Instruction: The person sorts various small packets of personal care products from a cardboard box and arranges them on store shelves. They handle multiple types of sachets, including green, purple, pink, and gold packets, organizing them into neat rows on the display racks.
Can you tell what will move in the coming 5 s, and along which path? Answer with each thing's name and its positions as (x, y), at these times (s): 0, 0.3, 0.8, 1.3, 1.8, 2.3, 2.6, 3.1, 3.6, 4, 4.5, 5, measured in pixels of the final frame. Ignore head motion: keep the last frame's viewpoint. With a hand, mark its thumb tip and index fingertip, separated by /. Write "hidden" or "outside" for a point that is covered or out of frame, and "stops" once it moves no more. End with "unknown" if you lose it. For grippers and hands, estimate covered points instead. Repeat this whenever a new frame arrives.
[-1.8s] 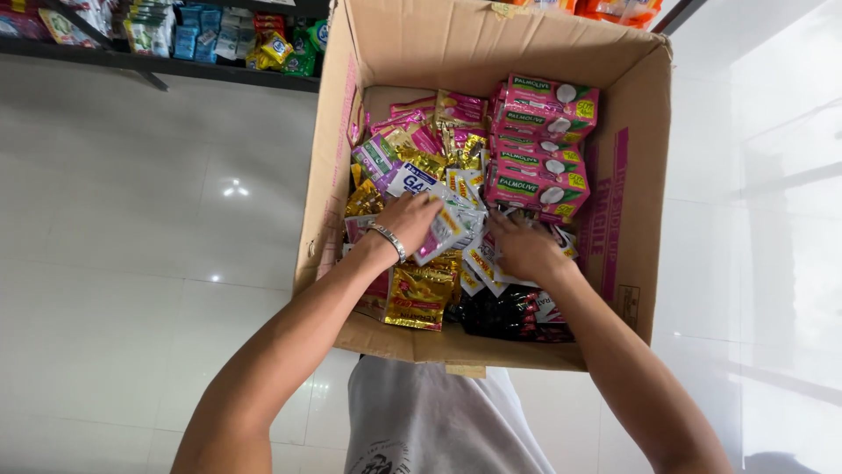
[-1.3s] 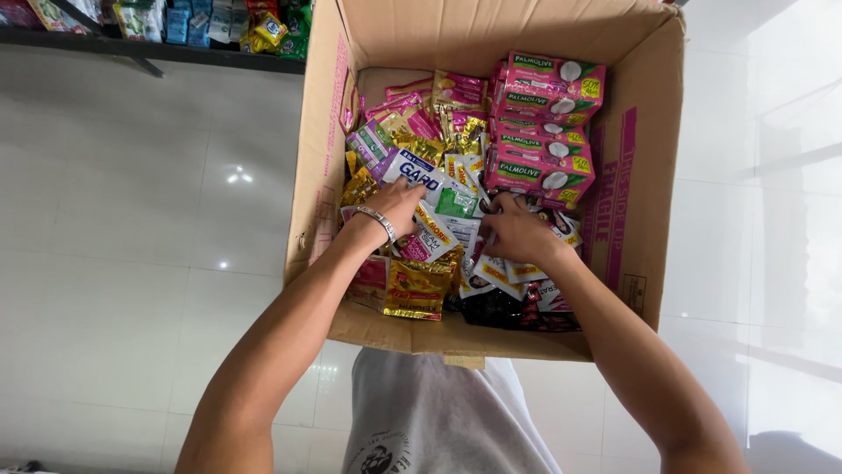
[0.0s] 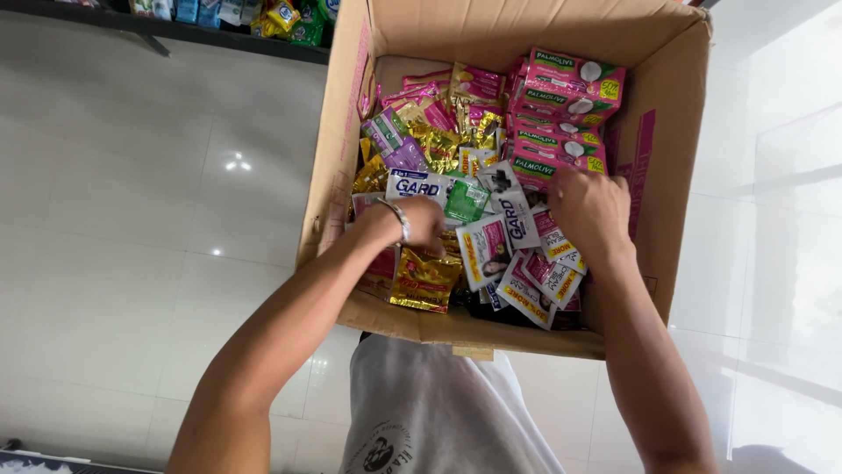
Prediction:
gold Keratin sachet strip bundle: (426, 276) (426, 276) (436, 282) (462, 198) (469, 202) (309, 245) (63, 371) outside outside outside outside outside
white and green Gard sachet strip: (445, 195) (440, 193) (415, 150) (415, 150) (415, 150) (415, 150) (415, 150) (415, 150) hidden hidden hidden hidden
left hand: (444, 248)/(430, 234) (437, 260)/(459, 226) (436, 275)/(452, 256) (449, 183)/(451, 173) (454, 180)/(469, 166) (268, 236)/(295, 190) (29, 369)/(52, 309) outside/(16, 377) (104, 313)/(123, 299) (15, 269)/(28, 236) outside outside
right hand: (554, 187)/(558, 190) (466, 258)/(476, 222) (497, 279)/(483, 258) (490, 255)/(475, 202) (502, 196)/(504, 149) (391, 231)/(370, 129) (102, 369)/(127, 293) outside outside outside outside outside

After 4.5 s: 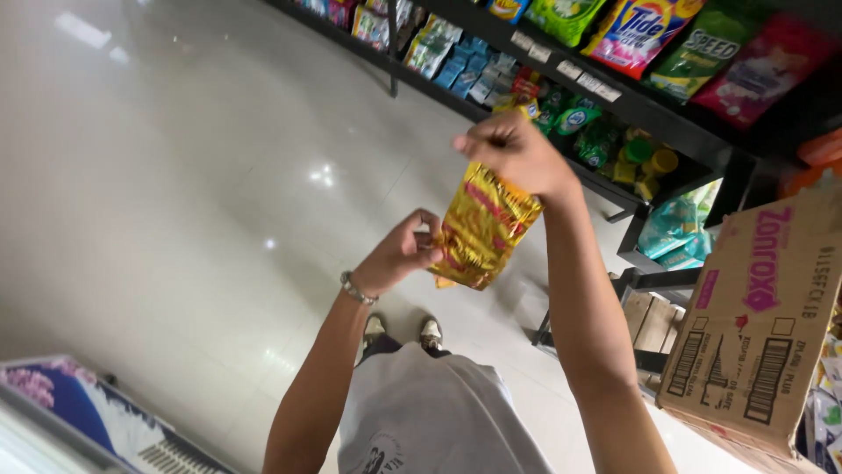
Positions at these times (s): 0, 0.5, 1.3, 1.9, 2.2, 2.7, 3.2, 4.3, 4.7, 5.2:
gold Keratin sachet strip bundle: (484, 226) (406, 210) (409, 202) (435, 229) (452, 234) (436, 246) (434, 207) (433, 240) (429, 227) (427, 214)
left hand: (439, 254)/(440, 233) (362, 179)/(369, 166) (375, 201)/(377, 174) (416, 255)/(422, 254) (435, 251)/(450, 244) (424, 206)/(454, 224) (422, 188)/(437, 186) (417, 223)/(436, 217) (417, 215)/(421, 199) (420, 188)/(407, 174)
right hand: (467, 135)/(472, 150) (466, 149)/(482, 173) (428, 195)/(423, 180) (460, 199)/(460, 179) (490, 189)/(491, 161) (472, 224)/(452, 189) (446, 241)/(474, 194) (461, 220)/(473, 189) (456, 209)/(445, 214) (443, 201)/(441, 194)

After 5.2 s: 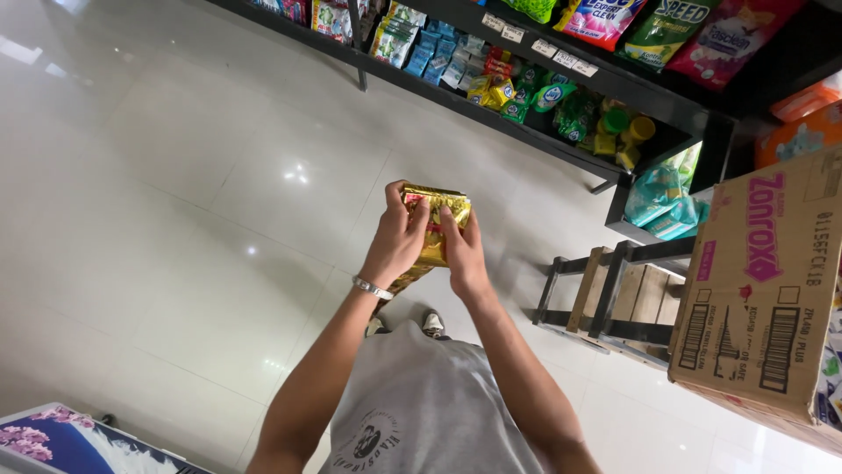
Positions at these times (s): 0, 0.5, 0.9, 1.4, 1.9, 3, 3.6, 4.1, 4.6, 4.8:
gold Keratin sachet strip bundle: (434, 226) (442, 225) (453, 222) (489, 220) (505, 242) (509, 245) (489, 236) (496, 230) (481, 251) (492, 243)
left hand: (425, 202)/(408, 187) (430, 211)/(416, 188) (438, 211)/(423, 184) (420, 228)/(460, 263) (486, 214)/(495, 208) (483, 249)/(486, 229) (487, 221)/(489, 220) (441, 208)/(445, 218) (458, 238)/(477, 239) (459, 235)/(472, 225)
right hand: (449, 211)/(444, 201) (453, 212)/(452, 207) (455, 215)/(456, 207) (507, 206)/(491, 203) (534, 241)/(527, 238) (536, 230)/(511, 230) (498, 220)/(535, 203) (507, 220)/(499, 218) (493, 244)/(488, 233) (511, 239)/(507, 235)

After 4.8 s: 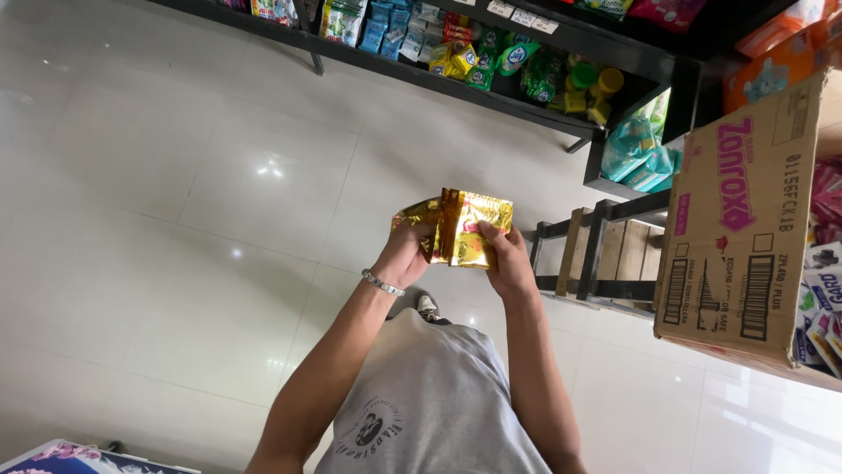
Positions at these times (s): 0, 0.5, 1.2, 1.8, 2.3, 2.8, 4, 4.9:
gold Keratin sachet strip bundle: (468, 229) (456, 238) (464, 245) (458, 233) (443, 234) (465, 219) (455, 237) (464, 229)
left hand: (434, 225)/(446, 212) (454, 211)/(461, 207) (424, 245)/(412, 206) (418, 209)/(445, 214) (435, 207)/(421, 216) (394, 226)/(410, 245) (421, 201)/(438, 207) (425, 215)/(443, 221)
right hand: (487, 223)/(483, 218) (467, 235)/(464, 219) (481, 238)/(468, 223) (458, 226)/(463, 212) (452, 222)/(438, 221) (474, 216)/(467, 206) (456, 245)/(458, 214) (471, 231)/(473, 216)

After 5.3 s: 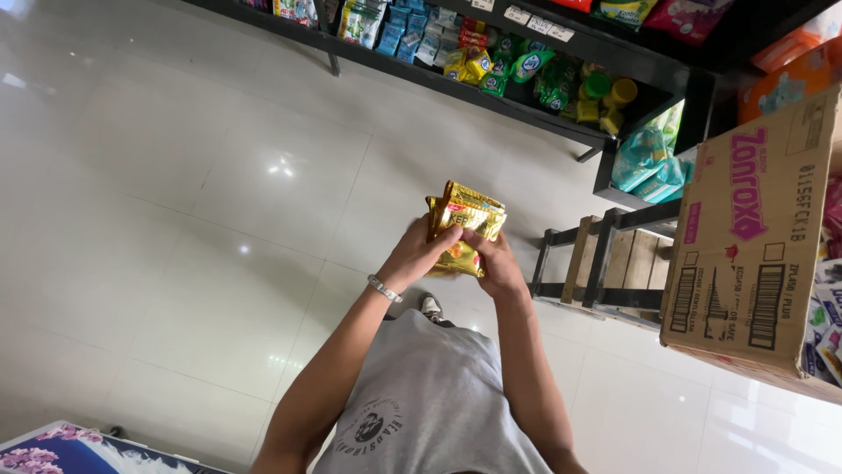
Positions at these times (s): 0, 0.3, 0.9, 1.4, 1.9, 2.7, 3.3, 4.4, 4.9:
gold Keratin sachet strip bundle: (466, 229) (463, 231) (484, 327) outside outside outside outside outside outside
left hand: (460, 229)/(461, 231) (433, 228)/(428, 230) (453, 281)/(443, 254) outside outside outside outside outside outside
right hand: (471, 233)/(468, 216) (476, 237)/(466, 219) (488, 347)/(495, 317) outside outside outside outside outside outside

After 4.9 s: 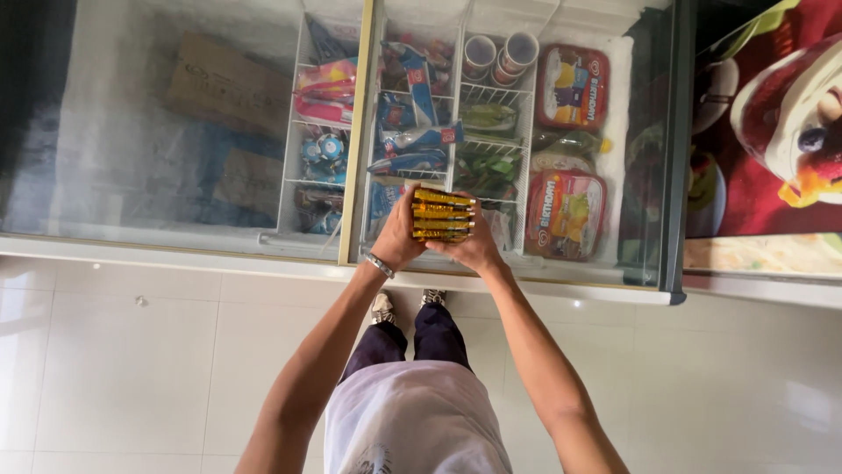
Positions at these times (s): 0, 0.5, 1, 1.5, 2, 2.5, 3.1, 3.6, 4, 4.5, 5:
gold Keratin sachet strip bundle: (442, 216) (488, 272) (639, 447) outside outside outside outside outside outside outside outside
left hand: (437, 238)/(414, 183) (485, 286)/(481, 247) (661, 434)/(639, 404) outside outside outside outside outside outside outside outside
right hand: (429, 245)/(453, 196) (491, 260)/(492, 249) outside/(669, 444) outside outside outside outside outside outside outside outside

